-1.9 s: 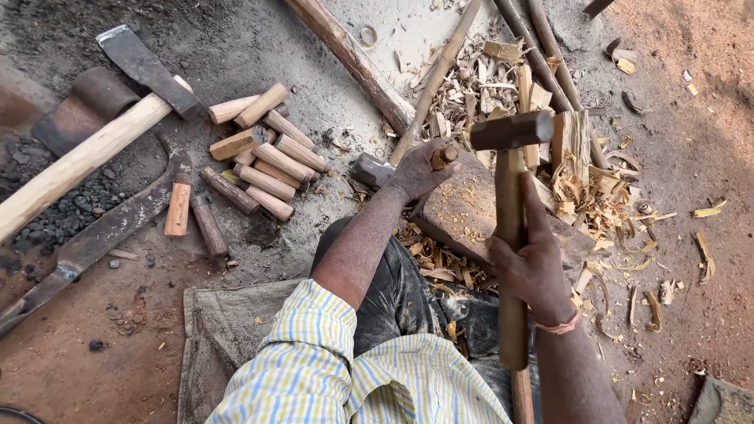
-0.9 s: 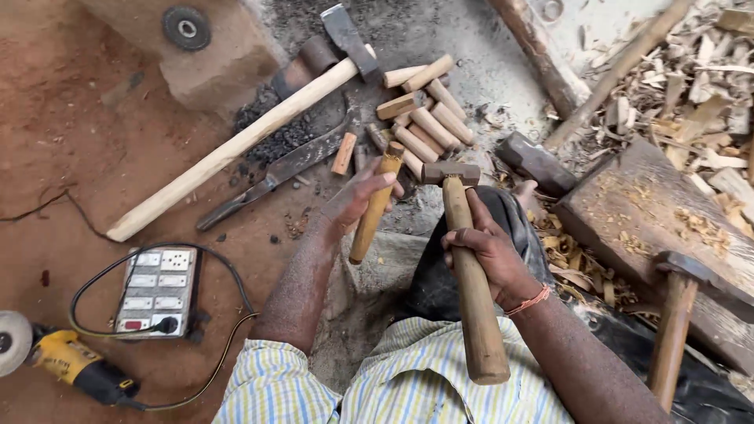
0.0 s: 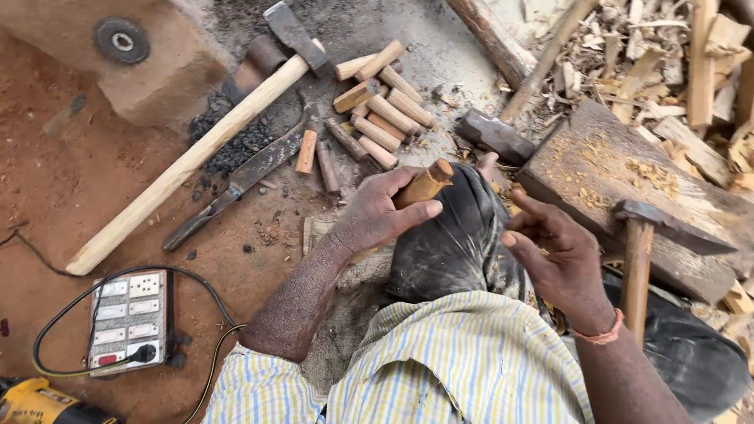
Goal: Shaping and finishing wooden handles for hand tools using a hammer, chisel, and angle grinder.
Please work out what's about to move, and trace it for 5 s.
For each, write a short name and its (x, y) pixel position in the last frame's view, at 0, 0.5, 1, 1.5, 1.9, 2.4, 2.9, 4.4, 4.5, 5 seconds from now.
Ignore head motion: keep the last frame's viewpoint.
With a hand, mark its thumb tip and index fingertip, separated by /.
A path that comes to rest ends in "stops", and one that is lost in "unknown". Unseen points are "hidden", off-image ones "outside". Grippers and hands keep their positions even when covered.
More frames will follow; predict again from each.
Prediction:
small hammer with wooden handle: (374, 241) (350, 231) stops
yellowish wooden handle with ferrule: (421, 187) (451, 222) (513, 228) (518, 205) (520, 141) (536, 139) (552, 157) (547, 160) (546, 159) (544, 150)
adze with wooden handle: (637, 273) (637, 273) (637, 273) (631, 286) (631, 284) (623, 254) (584, 201) (573, 200) (577, 209) (576, 189)
left hand: (437, 210)/(430, 174) (512, 231)/(526, 192) (540, 247)/(557, 208) (487, 220)/(489, 183) (519, 143)/(518, 124) (542, 95)/(551, 104) (569, 100)/(561, 118) (556, 106)/(558, 124) (555, 107)/(557, 121) (554, 97)/(546, 112)
right hand: (510, 239)/(518, 198) (533, 246)/(563, 195) (552, 263)/(587, 231) (596, 255)/(635, 217) (613, 279)/(652, 228) (603, 255)/(641, 201) (569, 209)/(585, 145) (560, 204)/(573, 148) (562, 211)/(572, 156) (553, 196)/(568, 139)

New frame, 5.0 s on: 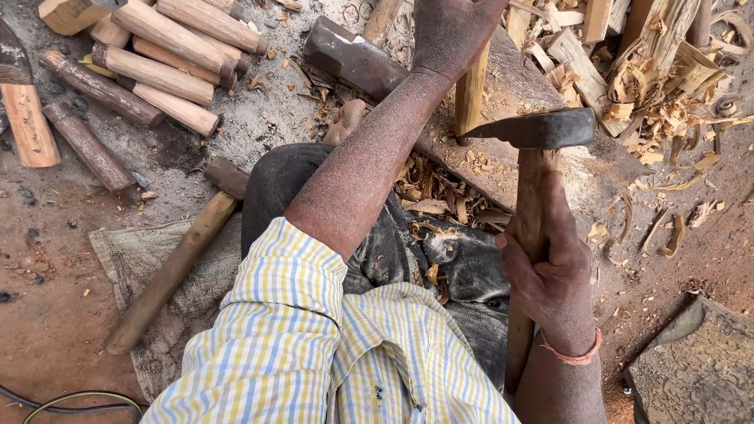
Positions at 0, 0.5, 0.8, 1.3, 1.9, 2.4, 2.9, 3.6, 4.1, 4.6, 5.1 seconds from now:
yellowish wooden handle with ferrule: (471, 82) (470, 79) (469, 77) (475, 76) (472, 72) (459, 80) (457, 82) (462, 80) (506, 52) (558, 74) (591, 148)
adze with wooden handle: (531, 230) (515, 230) (522, 231) (515, 234) (567, 241) (547, 244) (522, 240) (535, 250) (740, 386) (700, 370) outside
left hand: outside/(483, 8) outside/(476, 18) outside/(477, 11) (513, 2)/outside outside/(490, 14) outside/(485, 3) outside outside outside outside (417, 229)/(412, 206)
right hand: (501, 237)/(548, 170) (501, 234)/(540, 170) (505, 232)/(545, 168) (502, 237)/(541, 173) (530, 244)/(599, 181) (518, 248)/(576, 185) (504, 244)/(545, 179) (512, 250)/(561, 187) outside outside (593, 344)/(636, 323)

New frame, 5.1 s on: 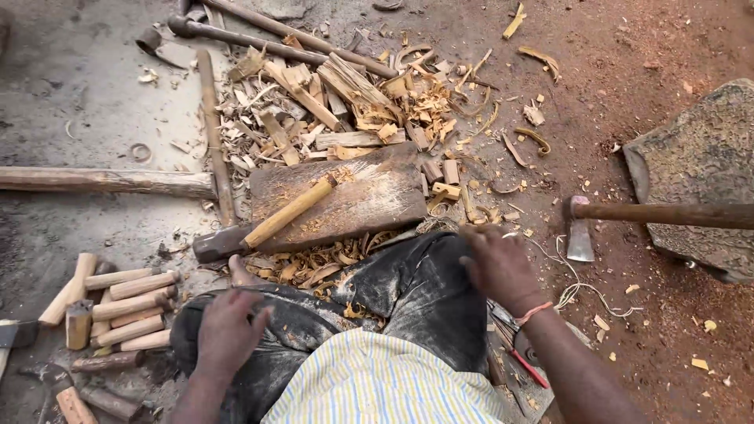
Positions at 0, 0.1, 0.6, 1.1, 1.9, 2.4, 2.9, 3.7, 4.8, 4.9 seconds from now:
yellow angle grinder: hidden hidden hidden hidden outside outside outside outside (221, 253) (229, 233)
left hand: (273, 317)/(256, 310) (299, 385)/(300, 376) (315, 372)/(314, 362) (304, 331)/(271, 324) outside outside outside outside (292, 316)/(302, 283) (318, 301)/(319, 275)
right hand: (465, 266)/(461, 227) (405, 307)/(395, 276) (369, 378)/(372, 366) (352, 329)/(349, 298) (367, 332)/(339, 300) (339, 297)/(317, 277) unknown

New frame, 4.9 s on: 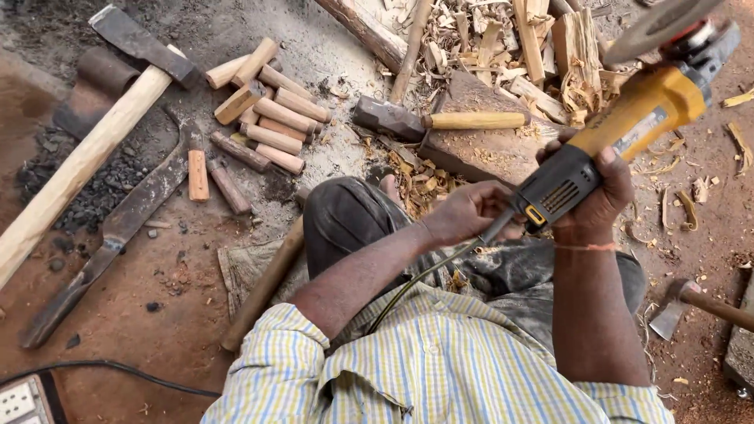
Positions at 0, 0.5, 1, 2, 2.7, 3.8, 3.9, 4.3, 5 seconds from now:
yellowish wooden handle with ferrule: (477, 120) (477, 120) (477, 120) (477, 120) (443, 119) (445, 131) (441, 136) (441, 135) (435, 137)
yellow angle grinder: (619, 127) (668, 142) outside outside (545, 126) (556, 130) (543, 135) (550, 131) (540, 126)
left hand: (513, 230)/(520, 207) (542, 239)/(548, 229) (580, 244)/(578, 228) (429, 166)/(422, 130) (418, 144)/(410, 127) (418, 160)/(412, 142) (415, 157)/(411, 142) (410, 160)/(404, 147) (419, 163)/(409, 146)
right hand: (608, 153)/(596, 121) (619, 183)/(594, 165) (646, 189)/(622, 166) (741, 221)/(726, 211) (526, 170)/(545, 138) (532, 175)/(555, 148) (521, 182)/(540, 149) (521, 180)/(538, 150) (512, 183)/(526, 150)

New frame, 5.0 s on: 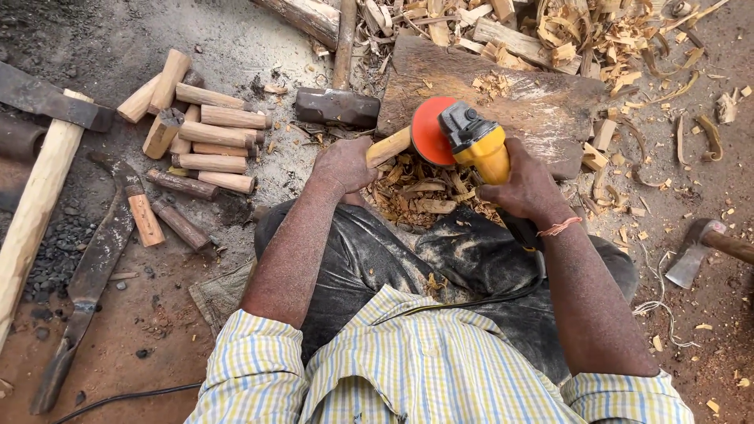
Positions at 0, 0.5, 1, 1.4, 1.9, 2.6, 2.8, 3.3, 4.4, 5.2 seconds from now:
yellowish wooden handle with ferrule: (395, 144) (404, 142) (397, 144) (400, 145) (399, 146) (410, 142) (400, 147) (396, 152) (402, 145) (406, 143)
yellow angle grinder: (490, 161) (509, 155) (492, 161) (496, 161) (496, 159) (542, 158) (496, 165) (490, 167) (503, 161) (505, 160)
right hand: (485, 194)/(502, 149) (494, 185)/(518, 143) (483, 193)/(507, 146) (485, 192)/(510, 141) (488, 192)/(509, 148) (518, 183)/(546, 145) (490, 196)/(510, 156) (483, 196)/(502, 151) (486, 190)/(508, 147) (495, 194)/(515, 153)

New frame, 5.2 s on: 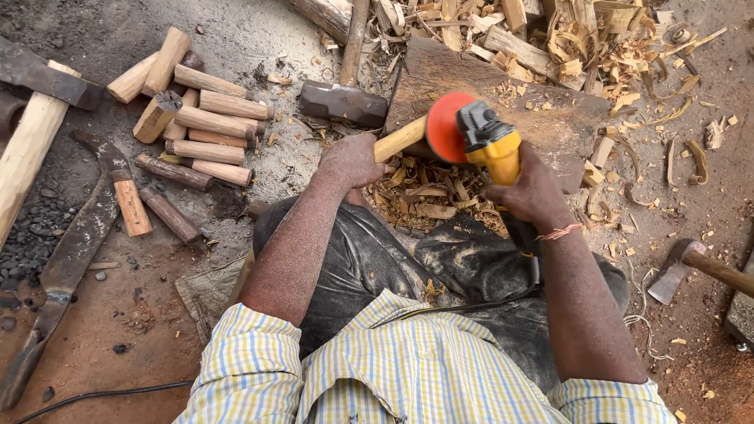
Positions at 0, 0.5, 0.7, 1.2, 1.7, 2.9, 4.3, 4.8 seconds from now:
yellow angle grinder: (502, 163) (499, 160) (496, 157) (510, 155) (527, 152) (509, 145) (492, 162) (492, 160)
right hand: (490, 195)/(511, 156) (484, 193)/(509, 152) (486, 190)/(506, 143) (492, 184)/(516, 146) (506, 182)/(531, 147) (493, 180)/(515, 138) (487, 191)/(503, 147) (485, 194)/(505, 153)

